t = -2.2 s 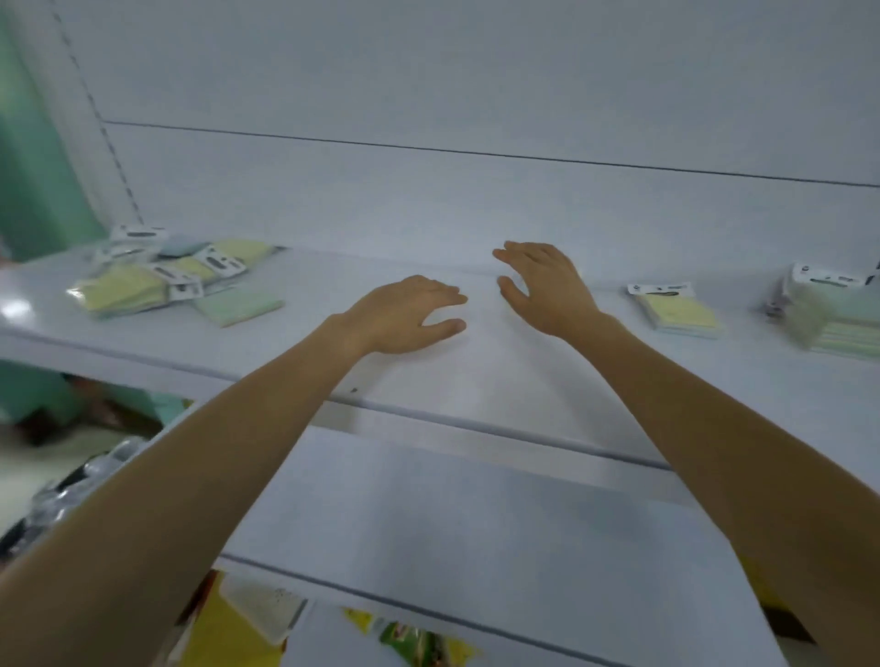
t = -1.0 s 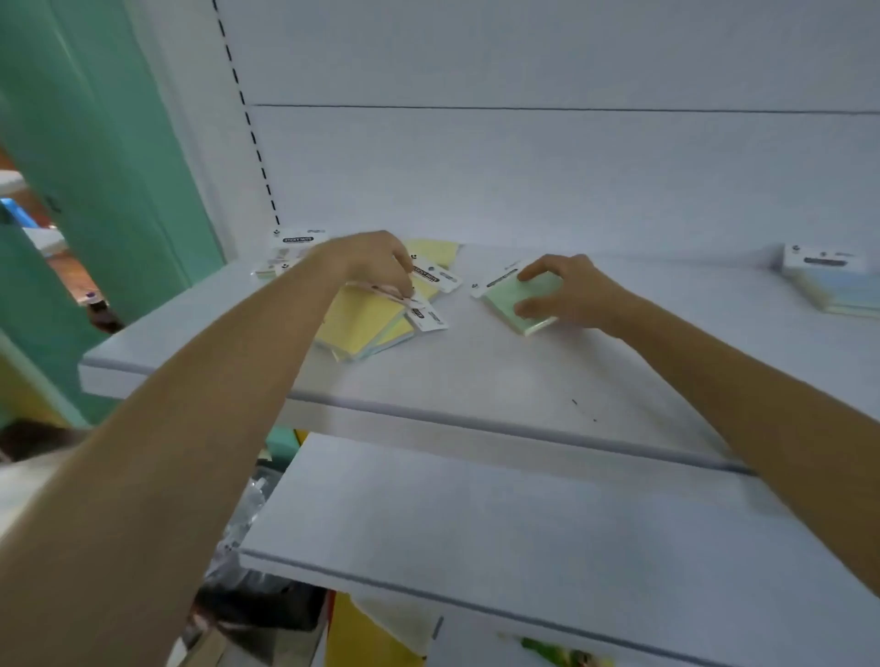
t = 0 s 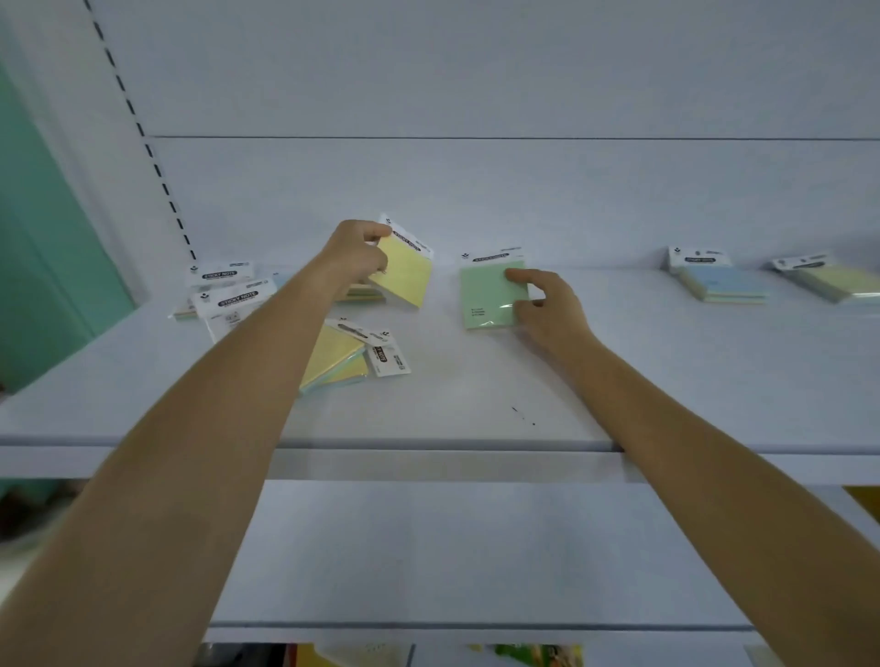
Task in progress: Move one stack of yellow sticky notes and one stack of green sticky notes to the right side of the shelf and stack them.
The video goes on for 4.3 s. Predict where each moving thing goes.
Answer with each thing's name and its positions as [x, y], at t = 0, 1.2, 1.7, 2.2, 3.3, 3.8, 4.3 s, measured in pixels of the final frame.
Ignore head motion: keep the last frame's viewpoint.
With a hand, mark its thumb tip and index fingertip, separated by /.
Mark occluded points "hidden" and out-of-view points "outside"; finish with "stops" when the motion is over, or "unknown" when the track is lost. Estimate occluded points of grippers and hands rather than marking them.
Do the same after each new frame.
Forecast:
green sticky note pack: [491, 293] outside outside outside outside outside outside
yellow sticky note pack: [401, 268] [875, 254] [866, 272] [859, 276] stops
left hand: [381, 264]/[389, 229] [852, 259]/[843, 229] [840, 274]/[817, 256] outside outside outside [659, 353]/[628, 325]
right hand: [527, 304]/[508, 271] outside outside outside outside outside [687, 315]/[657, 284]

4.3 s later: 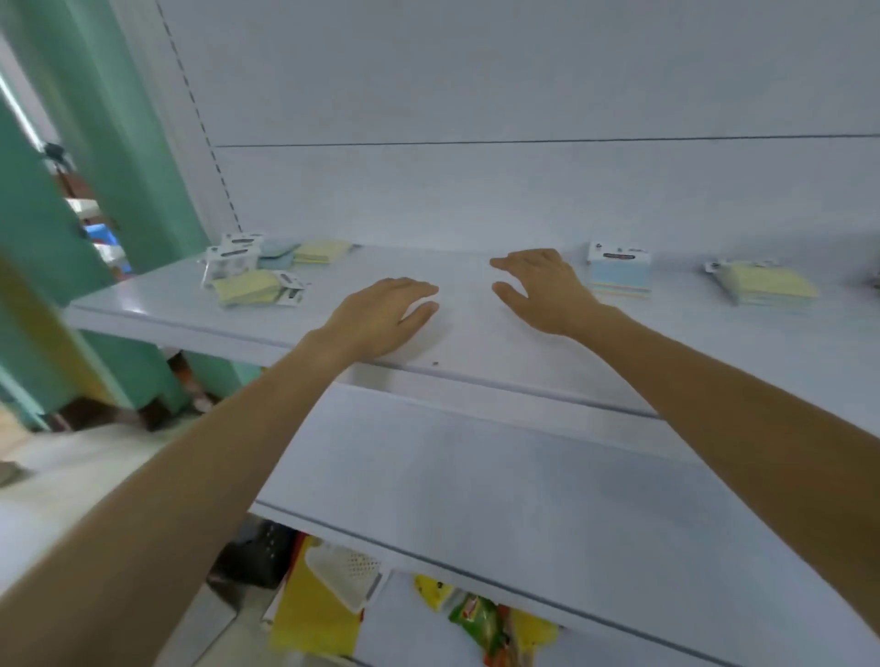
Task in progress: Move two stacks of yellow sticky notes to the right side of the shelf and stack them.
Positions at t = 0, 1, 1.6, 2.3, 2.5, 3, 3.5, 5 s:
yellow sticky note pack: [247, 283] [235, 267] [237, 255] [391, 257] [499, 277] [716, 264] [796, 255] hidden
yellow sticky note pack: [322, 250] [320, 248] [362, 258] [519, 283] [649, 311] outside outside [763, 263]
left hand: [431, 302]/[436, 284] [268, 286]/[263, 271] [281, 260]/[282, 247] [413, 264]/[432, 240] [511, 280]/[529, 251] [673, 272]/[706, 256] [750, 262]/[746, 244] [741, 321]/[701, 292]
right hand: [496, 284]/[492, 260] [317, 247]/[343, 236] [369, 265]/[379, 247] [541, 298]/[551, 268] [684, 330]/[690, 292] outside outside [769, 283]/[776, 266]

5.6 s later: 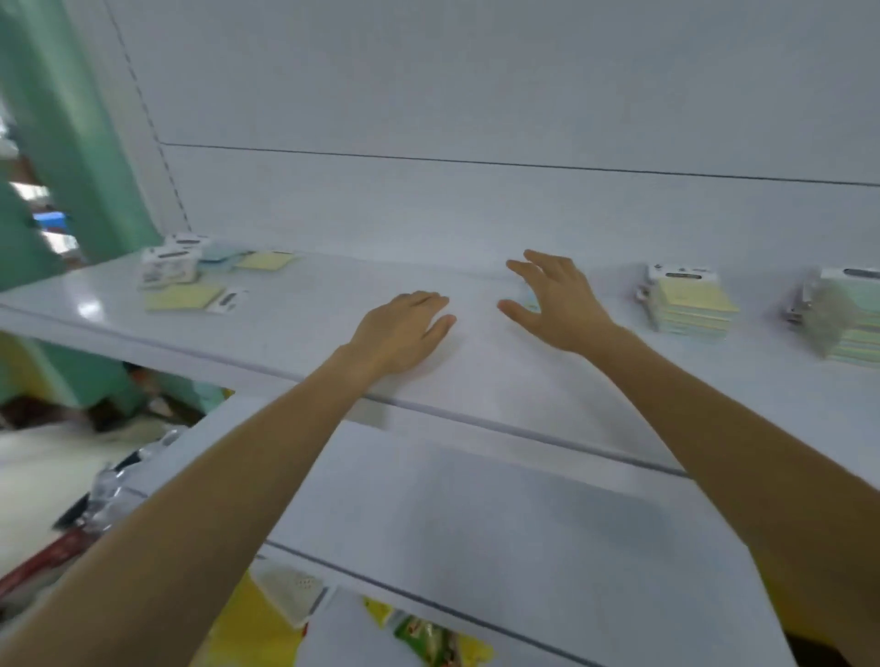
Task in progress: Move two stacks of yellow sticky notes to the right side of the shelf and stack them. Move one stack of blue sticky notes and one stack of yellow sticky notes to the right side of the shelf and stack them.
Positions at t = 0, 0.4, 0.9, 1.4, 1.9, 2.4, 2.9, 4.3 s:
blue sticky note pack: [220, 250] [220, 250] [220, 250] [225, 254] [231, 248] [293, 246] [469, 289] [553, 289]
yellow sticky note pack: [264, 260] [264, 260] [264, 260] [261, 259] [278, 258] [336, 265] [517, 340] [696, 276]
left hand: [449, 314]/[447, 292] [212, 293]/[220, 279] [153, 250]/[164, 238] [219, 249]/[220, 247] [220, 236]/[239, 236] [283, 242]/[299, 223] [454, 287]/[462, 262] [653, 368]/[655, 351]
right hand: [502, 303]/[511, 262] [291, 315]/[307, 288] [244, 259]/[265, 250] [250, 264]/[277, 254] [290, 265]/[287, 250] [359, 273]/[362, 254] [554, 368]/[559, 326] [730, 293]/[717, 280]

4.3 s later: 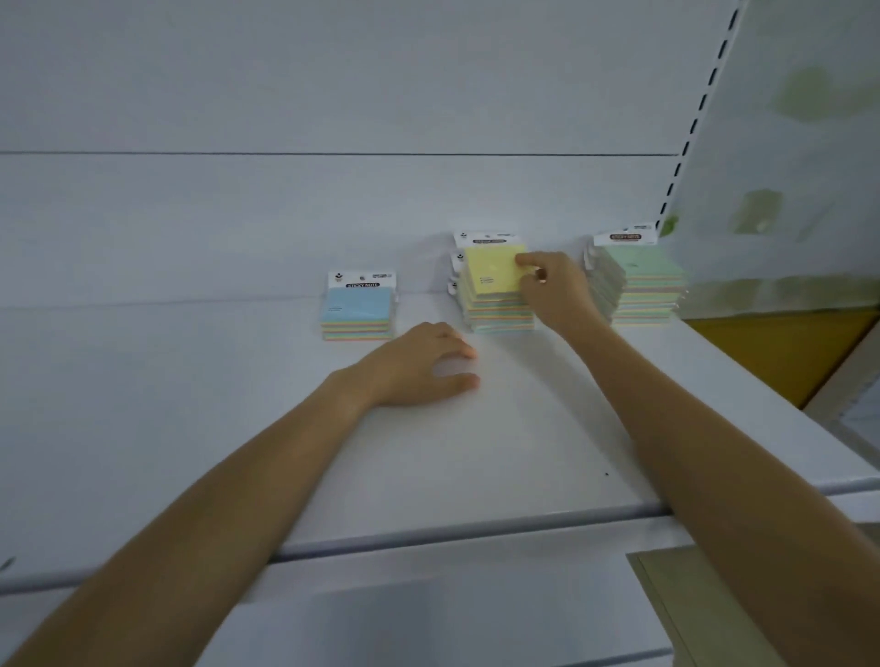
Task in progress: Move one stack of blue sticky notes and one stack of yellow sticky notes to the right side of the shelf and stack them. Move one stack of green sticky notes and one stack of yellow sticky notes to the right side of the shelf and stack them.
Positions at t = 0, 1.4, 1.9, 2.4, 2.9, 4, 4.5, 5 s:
yellow sticky note pack: outside outside outside outside outside outside [33, 344] [391, 384]
green sticky note pack: outside outside outside outside outside outside outside [270, 310]
left hand: [475, 378]/[476, 353] outside/[31, 343] outside outside outside outside outside [223, 313]/[250, 273]
right hand: [530, 277]/[518, 263] [117, 363]/[122, 313] outside outside outside outside [82, 358]/[93, 316] [434, 409]/[429, 355]

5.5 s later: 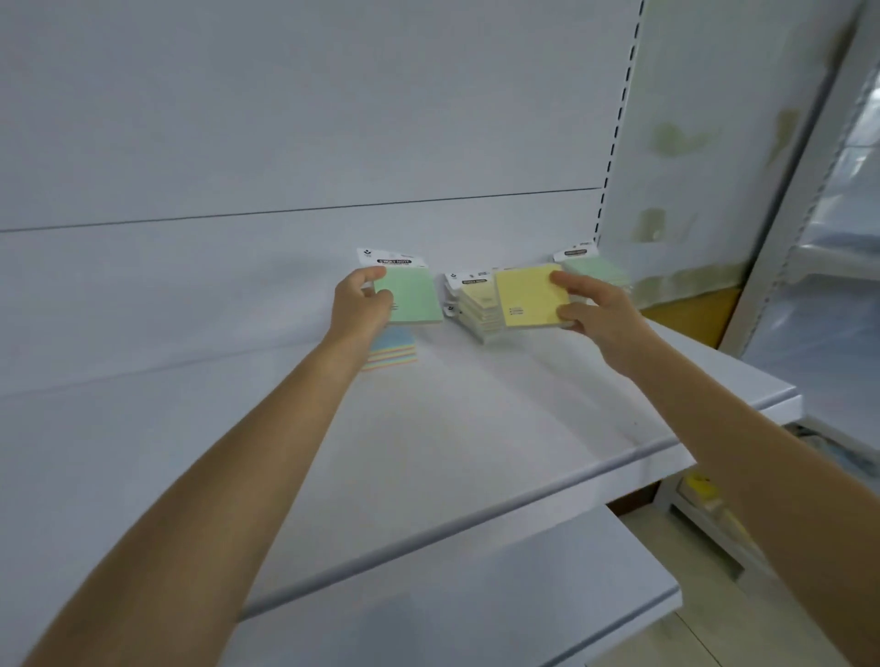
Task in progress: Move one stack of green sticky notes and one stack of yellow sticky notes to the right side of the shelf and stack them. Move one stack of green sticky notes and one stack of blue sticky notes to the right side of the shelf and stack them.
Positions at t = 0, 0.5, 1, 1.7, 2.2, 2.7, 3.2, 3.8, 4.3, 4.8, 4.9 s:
yellow sticky note pack: [532, 296] [492, 277] [493, 284] stops
green sticky note pack: [408, 293] [408, 272] [504, 249] [596, 265] stops
left hand: [379, 297]/[384, 269] [385, 277]/[386, 250] [489, 254]/[483, 232] [605, 276]/[578, 278] [596, 270]/[574, 251] [475, 298]/[455, 273] [9, 472]/outside outside outside outside outside
right hand: [560, 315]/[552, 278] [513, 272]/[501, 259] [546, 315]/[536, 287] [586, 353]/[567, 328] [584, 353]/[567, 330] [539, 353]/[520, 326] [137, 492]/[129, 446] outside outside outside outside

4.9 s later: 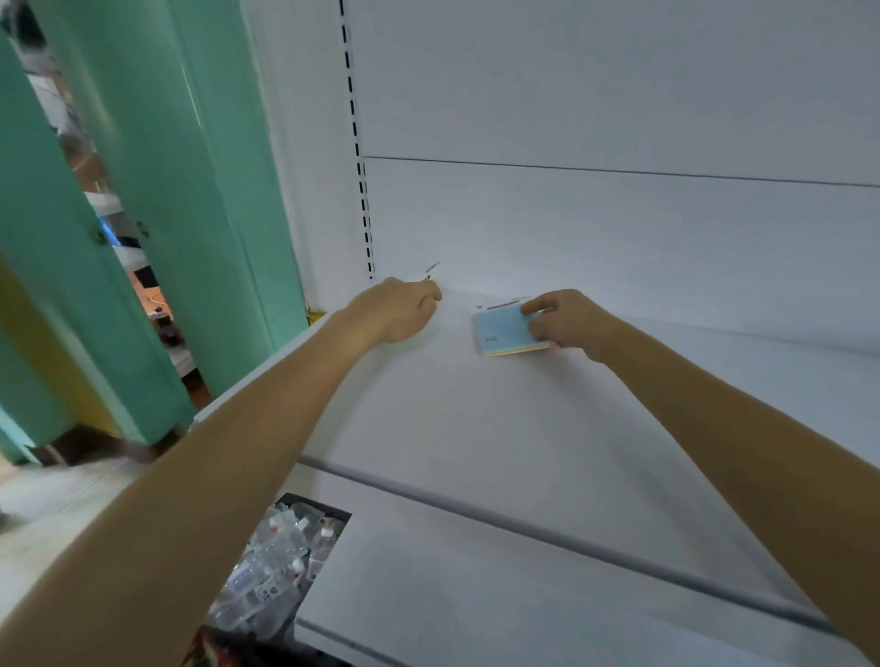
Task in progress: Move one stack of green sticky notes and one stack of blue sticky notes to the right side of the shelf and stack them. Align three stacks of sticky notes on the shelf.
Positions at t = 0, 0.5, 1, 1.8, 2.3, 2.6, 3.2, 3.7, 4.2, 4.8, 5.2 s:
green sticky note pack: [428, 278] [492, 302] [812, 347] outside outside outside outside outside outside outside outside
blue sticky note pack: [509, 329] [602, 326] outside outside outside outside stops
left hand: [424, 295]/[437, 292] [469, 304]/[474, 276] [778, 345]/[783, 302] outside outside outside outside outside outside outside outside
right hand: [531, 327]/[518, 314] [641, 350]/[625, 311] outside outside outside outside outside outside outside outside outside

